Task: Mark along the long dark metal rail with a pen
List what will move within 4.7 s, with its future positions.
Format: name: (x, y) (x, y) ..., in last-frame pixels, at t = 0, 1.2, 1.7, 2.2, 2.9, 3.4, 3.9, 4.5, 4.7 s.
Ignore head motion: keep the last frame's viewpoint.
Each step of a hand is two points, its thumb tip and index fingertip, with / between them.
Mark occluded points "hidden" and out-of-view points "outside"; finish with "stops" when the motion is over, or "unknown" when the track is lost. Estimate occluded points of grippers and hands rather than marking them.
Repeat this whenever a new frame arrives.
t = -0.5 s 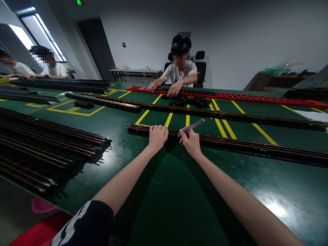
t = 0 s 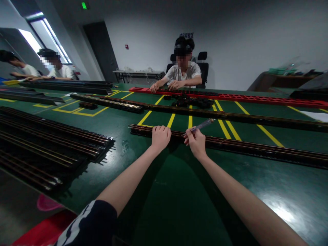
grey pen: (200, 127) (207, 133) (207, 132) (206, 131) (208, 130) stops
left hand: (170, 129)/(169, 132) (179, 138)/(180, 130) (180, 138)/(179, 131) (180, 138)/(178, 131) (180, 138)/(178, 131) (180, 138)/(178, 131) (177, 137)/(177, 131) (174, 136)/(180, 131) (173, 136)/(180, 131)
right hand: (186, 129)/(186, 133) (191, 133)/(191, 137) (192, 133)/(192, 137) (191, 133)/(192, 137) (193, 132)/(195, 136) stops

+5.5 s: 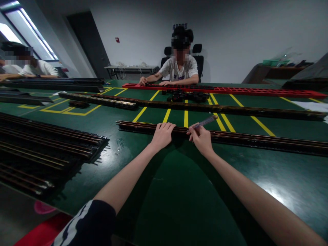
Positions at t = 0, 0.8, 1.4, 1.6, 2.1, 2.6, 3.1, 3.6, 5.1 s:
left hand: (169, 131)/(176, 126) (166, 131)/(174, 126) (175, 133)/(175, 126) (175, 132)/(174, 127) (175, 132)/(175, 126) (172, 131)/(175, 126) stops

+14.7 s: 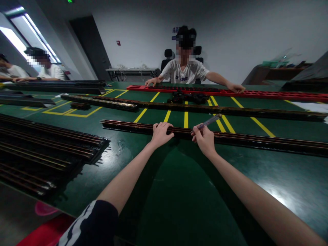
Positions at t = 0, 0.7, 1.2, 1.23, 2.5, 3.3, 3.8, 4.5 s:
grey pen: (207, 123) (207, 122) (208, 122) (208, 122) (208, 122) (211, 123) (213, 124) (214, 127)
left hand: (172, 132)/(173, 128) (172, 133)/(174, 127) (172, 133)/(175, 127) (172, 133)/(175, 127) (172, 133)/(175, 127) (177, 135)/(180, 126) (185, 129)/(186, 127) (184, 128)/(184, 129)

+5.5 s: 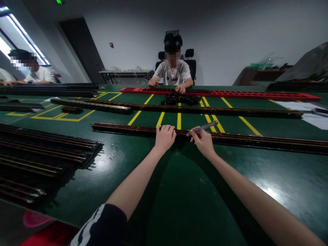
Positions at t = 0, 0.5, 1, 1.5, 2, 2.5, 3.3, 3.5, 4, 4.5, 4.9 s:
left hand: (174, 130)/(176, 129) (177, 131)/(178, 129) (178, 135)/(178, 128) (179, 135)/(178, 129) (179, 136)/(178, 129) (179, 135)/(178, 130) (179, 134)/(179, 130) (179, 134)/(179, 130) (179, 134)/(179, 129) (177, 134)/(180, 129) (176, 134)/(180, 129)

